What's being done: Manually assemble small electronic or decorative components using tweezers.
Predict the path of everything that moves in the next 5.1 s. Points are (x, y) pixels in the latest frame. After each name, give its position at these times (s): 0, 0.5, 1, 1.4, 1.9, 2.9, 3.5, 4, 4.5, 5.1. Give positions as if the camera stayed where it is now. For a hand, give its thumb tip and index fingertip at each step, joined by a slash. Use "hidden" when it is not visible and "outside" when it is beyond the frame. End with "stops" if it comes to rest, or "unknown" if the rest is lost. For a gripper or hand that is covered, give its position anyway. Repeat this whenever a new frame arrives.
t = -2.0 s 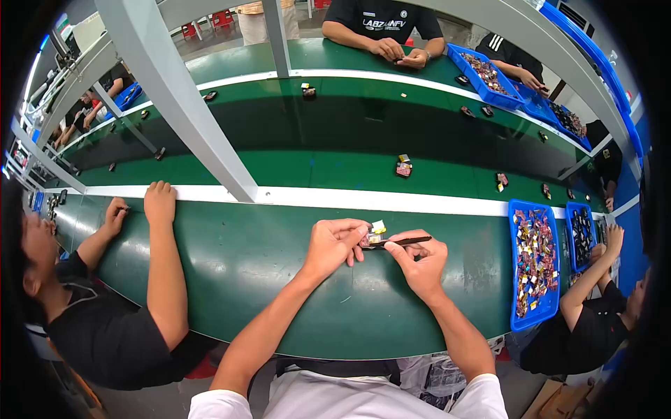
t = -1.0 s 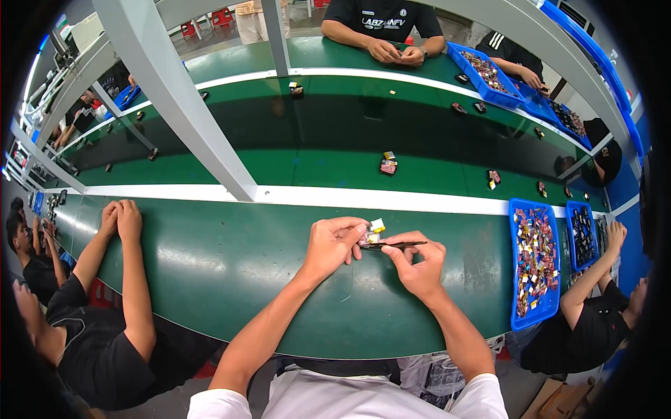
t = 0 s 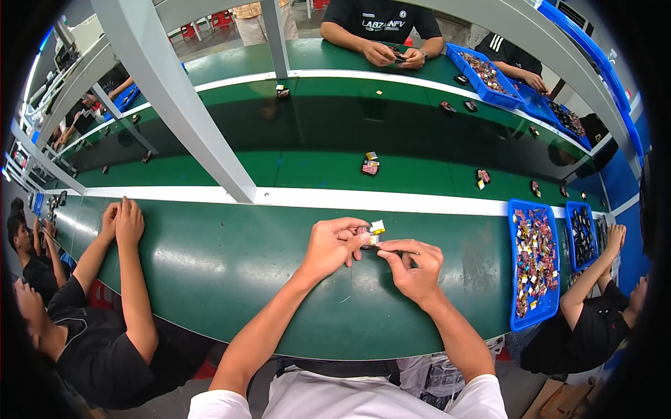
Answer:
black tweezers: (395, 249) (395, 254) (407, 239) (408, 232) (406, 234) (417, 235) (426, 233) (432, 233) (436, 240) (444, 244)
small black casing with circuit board and battery: (371, 235) (371, 237) (382, 219) (323, 148) (302, 153) stops
small black casing with circuit board and battery: (370, 164) (370, 164) (370, 164) (370, 164) (359, 167) (391, 231) (402, 237) (406, 239) (412, 237) (420, 238)
left hand: (365, 235)/(368, 228) (366, 237)/(368, 231) (354, 208)/(355, 203) (296, 138)/(283, 146) (338, 161)/(325, 172) (381, 225)/(377, 225) (389, 228)/(389, 225) (393, 230)/(393, 228) (397, 228)/(400, 228) (404, 228)/(407, 226)
right hand: (382, 250)/(386, 246) (383, 253)/(385, 253) (399, 239)/(404, 233) (398, 231)/(404, 227) (396, 236)/(402, 231) (407, 236)/(413, 233) (414, 235)/(417, 233) (420, 238)/(422, 232) (424, 240)/(429, 238) (431, 242)/(435, 239)

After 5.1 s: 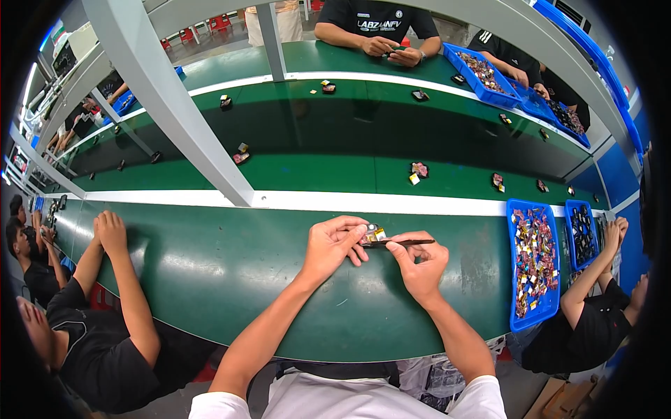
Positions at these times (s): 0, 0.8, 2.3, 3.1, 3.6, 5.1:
black tweezers: (404, 243) (411, 242) (418, 257) (445, 233) (453, 231) (455, 240)
small black casing with circuit board and battery: (373, 236) (388, 241) (423, 247) (388, 156) (365, 161) (365, 161)
small black casing with circuit board and battery: (498, 182) (498, 182) (498, 182) (498, 182) (498, 182) (477, 181)
left hand: (362, 227)/(367, 226) (369, 230)/(374, 230) (389, 242)/(389, 234) (326, 140)/(309, 136) (388, 169)/(386, 177) (462, 168)/(459, 169)
right hand: (390, 242)/(394, 239) (398, 245)/(403, 238) (406, 254)/(409, 255) (438, 234)/(442, 235) (444, 233)/(449, 229) (446, 241)/(451, 238)

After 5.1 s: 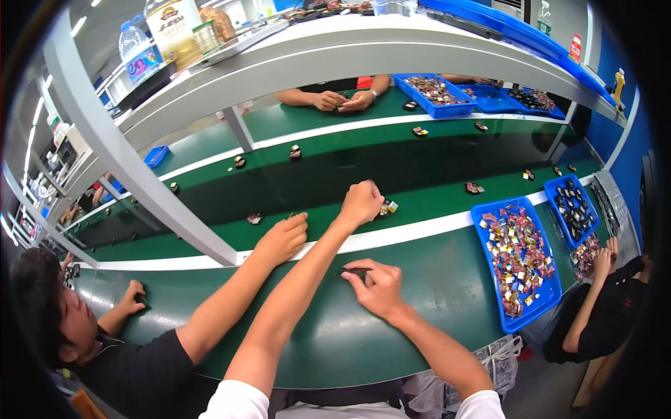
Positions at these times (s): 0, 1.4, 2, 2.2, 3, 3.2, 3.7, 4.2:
small black casing with circuit board and battery: (385, 207) (331, 272) (331, 271) (332, 270) (330, 272) stops
left hand: (377, 197)/(375, 199) (327, 268)/(329, 266) (327, 270)/(329, 264) (328, 269)/(330, 263) (325, 269)/(332, 264) stops

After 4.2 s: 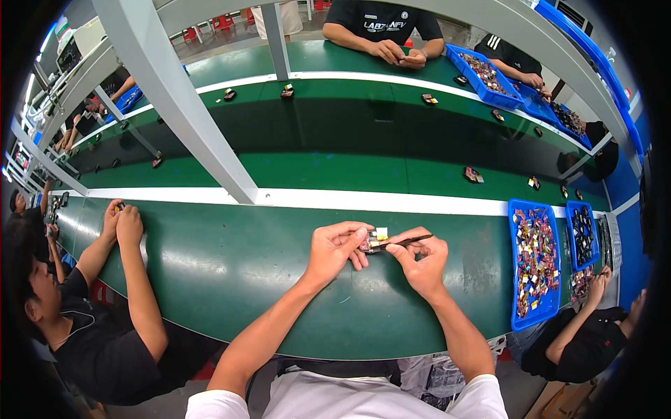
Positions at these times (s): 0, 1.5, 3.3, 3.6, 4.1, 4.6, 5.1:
black tweezers: (404, 242) (400, 240) (384, 250) (397, 232) (395, 237) (387, 236) (393, 234)
small black casing with circuit board and battery: (376, 240) (371, 236) (364, 237) (342, 195) (285, 153) stops
small black casing with circuit board and battery: (473, 175) (473, 175) (473, 175) (473, 175) (473, 175) (414, 170) (365, 220)
left hand: (364, 231)/(372, 229) (358, 229)/(365, 224) (358, 237)/(359, 228) (338, 194)/(338, 190) (377, 150)/(373, 150) (393, 158)/(387, 159) (346, 210)/(349, 212)
right hand: (391, 245)/(395, 240) (387, 242)/(391, 237) (372, 249)/(374, 247) (385, 233)/(389, 228) (383, 237)/(389, 233) (376, 237)/(382, 232) (383, 237)/(388, 231)

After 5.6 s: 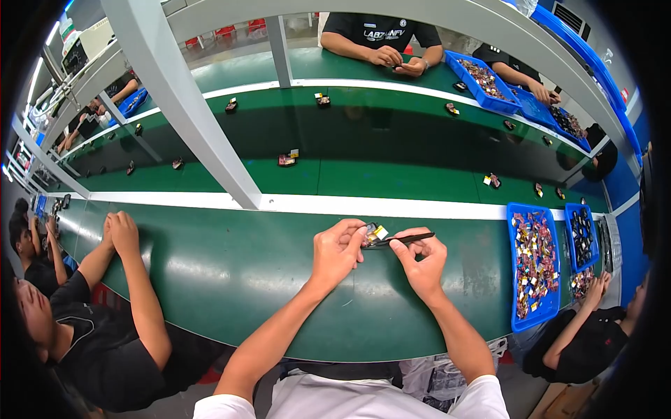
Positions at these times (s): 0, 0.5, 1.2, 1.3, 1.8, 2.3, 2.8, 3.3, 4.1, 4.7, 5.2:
black tweezers: (404, 239) (403, 237) (401, 238) (401, 238) (401, 236) (400, 237) (397, 243) (394, 243) (391, 245) (388, 249) (385, 252)
right hand: (394, 241)/(399, 237) (392, 239)/(396, 235) (389, 241)/(392, 236) (389, 240)/(392, 237) (389, 240)/(392, 235) (388, 241)/(391, 235) (384, 245)/(388, 241) (381, 245)/(386, 241) (379, 246)/(383, 241) (377, 248)/(381, 245) (372, 251)/(376, 250)

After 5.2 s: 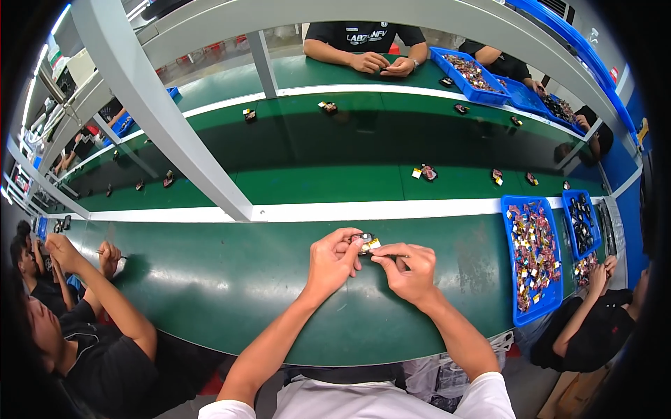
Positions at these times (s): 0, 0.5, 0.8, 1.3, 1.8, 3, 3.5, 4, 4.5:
black tweezers: (390, 256) (386, 250) (394, 237) (387, 239) (386, 241) (400, 231) (397, 239) stops
small black casing with circuit board and battery: (367, 244) (360, 237) (312, 168) (271, 165) stops
small black casing with circuit board and battery: (426, 173) (426, 173) (426, 173) (426, 173) (413, 169) (350, 251) (336, 251) (342, 252) (344, 253)
left hand: (360, 241)/(363, 236) (357, 235)/(358, 230) (315, 166)/(314, 164) (384, 173)/(382, 177) (393, 161)/(390, 168) (343, 237)/(343, 237) (350, 242)/(353, 239) (354, 243)/(356, 242) (357, 246)/(357, 241)
right hand: (377, 256)/(381, 254) (378, 250)/(381, 247) (385, 239)/(390, 240) (379, 240)/(384, 236) (375, 239)/(381, 235) (389, 234)/(392, 230) (388, 243)/(392, 237) stops

